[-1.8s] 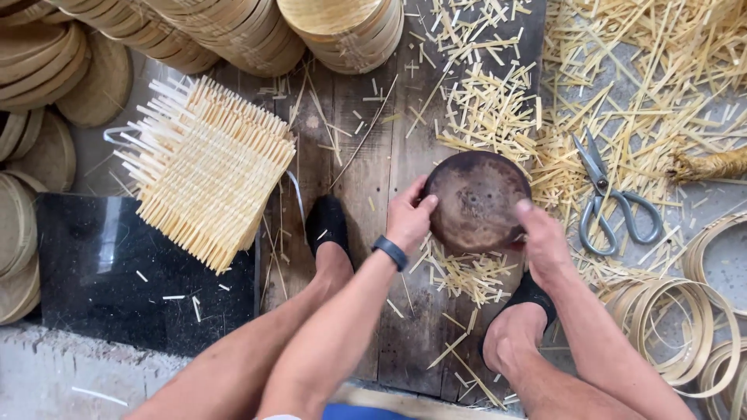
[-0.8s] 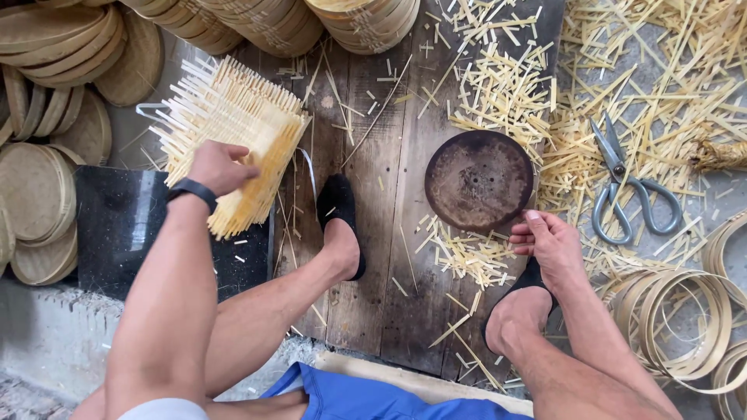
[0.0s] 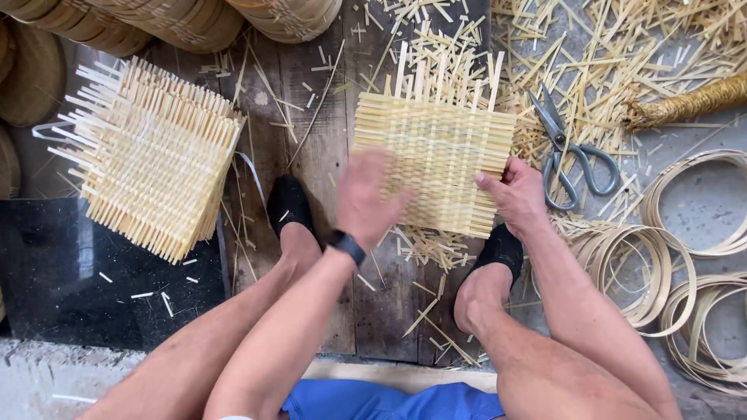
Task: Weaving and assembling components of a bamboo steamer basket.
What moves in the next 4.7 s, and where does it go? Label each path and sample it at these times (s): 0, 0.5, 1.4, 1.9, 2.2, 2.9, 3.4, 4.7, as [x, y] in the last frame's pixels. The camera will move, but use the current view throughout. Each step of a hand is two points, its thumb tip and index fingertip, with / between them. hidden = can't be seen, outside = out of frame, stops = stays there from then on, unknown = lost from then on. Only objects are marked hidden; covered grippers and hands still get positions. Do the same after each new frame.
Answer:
thin bamboo hoop: hidden hidden [719, 184] [717, 199] [568, 164] [498, 256] [451, 180] [433, 167]
left hand: [406, 189]/[390, 159] [374, 169]/[369, 159] [322, 157]/[300, 144] [414, 145]/[397, 118] [474, 142]/[489, 130] [422, 125]/[433, 192] [378, 123]/[398, 139] [384, 163]/[378, 155]
right hand: [476, 179]/[481, 164] [534, 161]/[548, 151] [692, 217]/[686, 214] [700, 219]/[696, 224] [502, 231]/[499, 214] [461, 190]/[459, 189] [547, 140]/[518, 161] [487, 167]/[495, 161]

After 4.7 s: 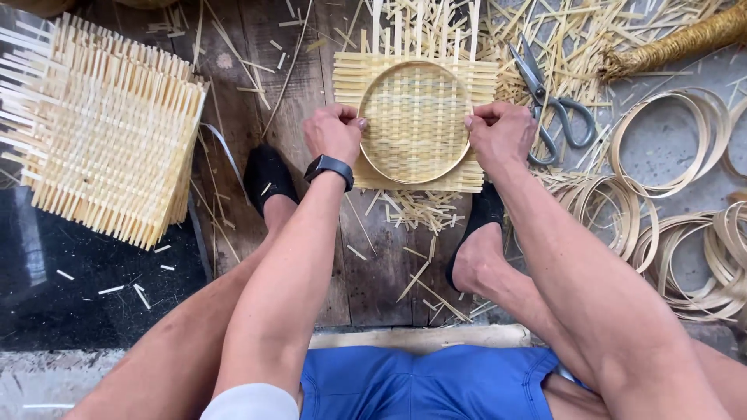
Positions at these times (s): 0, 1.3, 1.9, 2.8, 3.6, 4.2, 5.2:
woven bamboo mat: [414, 123] [414, 123] [426, 113] [417, 99] [432, 97] [453, 88] [443, 87]
thin bamboo hoop: [414, 123] [415, 136] [422, 120] [415, 113] [424, 102] hidden hidden
gray metal scissors: [544, 102] [544, 102] [544, 102] [544, 102] [544, 102] [545, 105] [540, 122]
left hand: [362, 121]/[355, 113] [361, 135]/[354, 128] [418, 58]/[418, 55] [414, 59]/[414, 58] [429, 80]/[413, 49] [409, 133]/[419, 119] [455, 117]/[422, 58]
right hand: [469, 120]/[477, 113] [468, 132]/[474, 124] [411, 168]/[411, 184] [430, 58]/[441, 40] [614, 82]/[614, 83] [540, 149]/[569, 124] [521, 141]/[551, 129]

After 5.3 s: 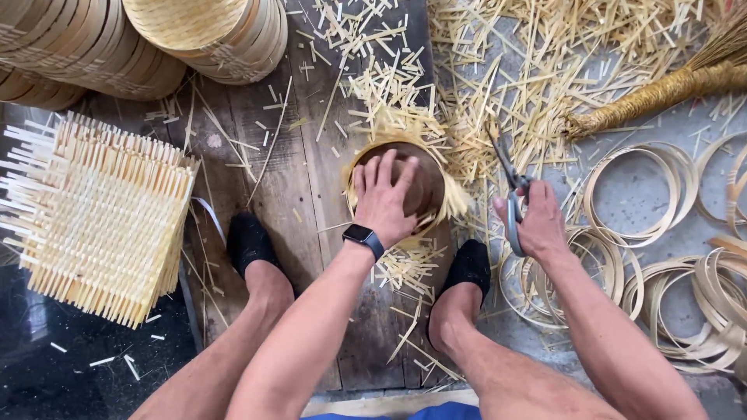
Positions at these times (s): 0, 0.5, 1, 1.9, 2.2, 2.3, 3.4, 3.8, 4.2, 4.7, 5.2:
round dark wooden mold: [397, 187] [398, 190] [400, 197] [392, 195] [389, 196] stops
woven bamboo mat: [400, 187] [399, 186] [400, 194] [392, 193] [388, 193] [388, 192] [384, 194] [384, 195] [388, 198] hidden hidden
gray metal scissors: [514, 187] [480, 184] [476, 184] [476, 184] [466, 180] [468, 178] [477, 180] [465, 182] [456, 181] [456, 177] [470, 177]
left hand: [413, 213]/[404, 151] [407, 218]/[399, 158] [397, 232]/[421, 175] [416, 216]/[379, 158] [412, 233]/[396, 166] [420, 224]/[391, 161] [419, 216]/[359, 167] [415, 227]/[391, 167] [411, 237]/[409, 180] [410, 229]/[403, 173] [402, 235]/[403, 176]
right hand: [494, 202]/[524, 195] [498, 191]/[512, 193] [497, 196]/[508, 188] [479, 204]/[508, 181] [491, 188]/[502, 183] [494, 189]/[504, 181] [481, 196]/[503, 179] [488, 185]/[500, 185] [482, 187]/[495, 186] [471, 185]/[494, 183] [491, 192]/[506, 192]

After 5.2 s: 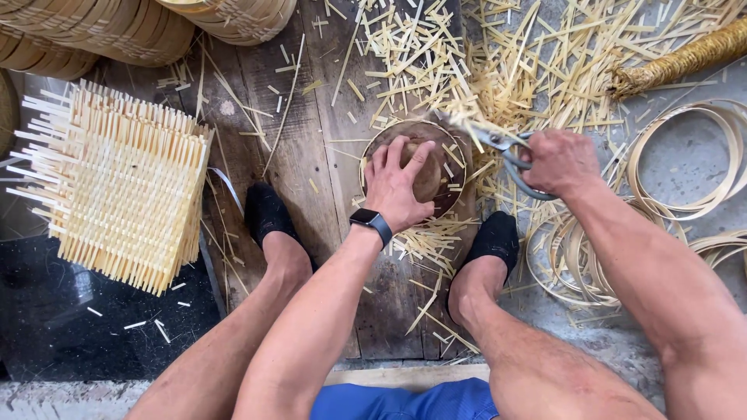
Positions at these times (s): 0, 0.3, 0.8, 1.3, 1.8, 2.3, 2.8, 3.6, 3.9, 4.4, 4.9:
round dark wooden mold: [413, 169] [415, 169] [429, 171] [424, 175] [433, 174] [427, 160] [447, 164] [528, 163] [521, 169] [524, 168] [512, 173]
woven bamboo mat: hidden hidden hidden hidden hidden hidden hidden [388, 159] [406, 115] outside outside
thin bamboo hoop: [413, 169] [415, 169] [429, 170] [424, 175] [435, 174] [427, 159] [432, 153] [386, 159] [406, 115] outside outside
gray metal scissors: [504, 142] [538, 125] stops
left hand: [427, 205]/[429, 142] [407, 129]/[370, 105] [454, 121]/[444, 115] [380, 118]/[373, 136] [385, 168]/[376, 165] [410, 199]/[412, 199] [407, 163]/[404, 143] [410, 145]/[391, 131] [400, 183]/[410, 159] outside outside
right hand: [526, 159]/[543, 159] [531, 152]/[571, 140] [479, 159]/[481, 159] [473, 182]/[488, 180] [484, 181]/[489, 182] [462, 190]/[460, 190] [427, 192]/[476, 145] [555, 179]/[544, 144] [546, 186]/[541, 146] [549, 184]/[549, 148] [539, 191]/[537, 149]

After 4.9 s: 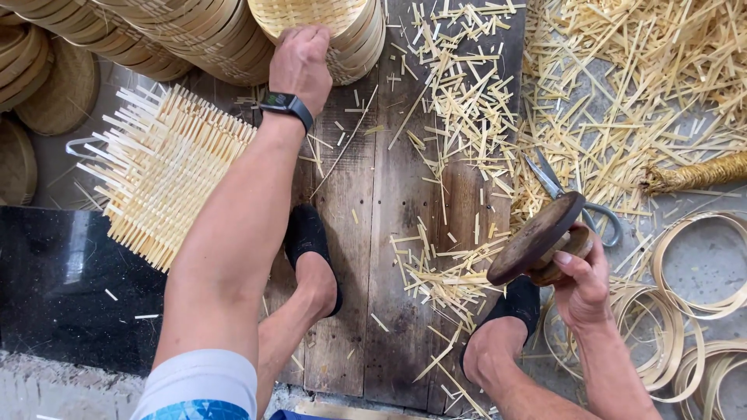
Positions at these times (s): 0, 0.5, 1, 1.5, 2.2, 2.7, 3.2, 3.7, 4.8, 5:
round dark wooden mold: [538, 239] [446, 215] [441, 202] [441, 202] hidden hidden hidden hidden hidden hidden
woven bamboo mat: [308, 9] [304, 28] hidden hidden hidden hidden hidden hidden hidden hidden
thin bamboo hoop: [308, 12] [304, 32] hidden hidden hidden hidden hidden hidden hidden hidden
woven bamboo mat: [177, 169] [177, 169] [178, 180] [417, 199] [449, 206] [443, 207] [450, 208] stops
thin bamboo hoop: hidden hidden hidden hidden hidden [714, 267] [496, 221] [482, 234] [449, 208] [451, 207]
left hand: [315, 44]/[324, 23] [404, 199]/[403, 191] [228, 215]/[196, 194] [417, 243]/[424, 236] [398, 204]/[387, 194] [399, 208]/[364, 183] [433, 147]/[459, 164] [403, 167]/[401, 200] [397, 185]/[393, 184] [401, 197]/[394, 194]
right hand: [565, 259]/[564, 221] [478, 225]/[474, 219] [497, 231]/[489, 231] [550, 202]/[503, 207] [498, 211]/[507, 199] [650, 267]/[662, 269] [553, 293]/[542, 281] [558, 181]/[552, 219] [501, 208]/[508, 200] [504, 209]/[510, 199]

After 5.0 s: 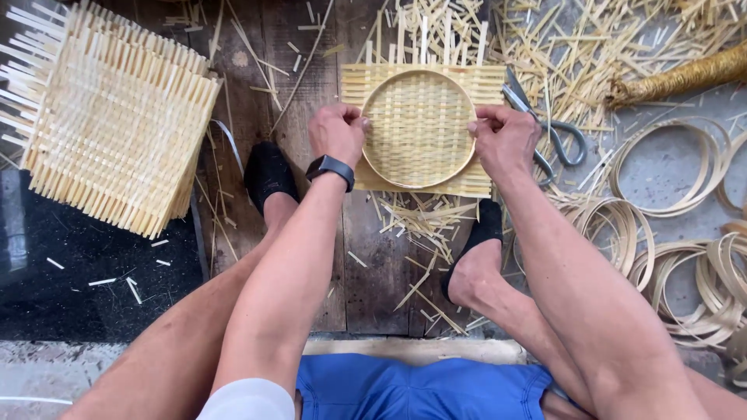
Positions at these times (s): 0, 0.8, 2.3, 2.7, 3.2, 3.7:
left hand: [366, 121]/[359, 118] [368, 131]/[361, 127] [417, 74]/[423, 70] [427, 75]/[428, 67] [422, 71]/[422, 73] [418, 69]/[419, 73]
right hand: [473, 126]/[478, 115] [480, 128]/[485, 123] [415, 181]/[411, 199] [422, 181]/[425, 175] [417, 183]/[413, 203] [434, 61]/[438, 54]

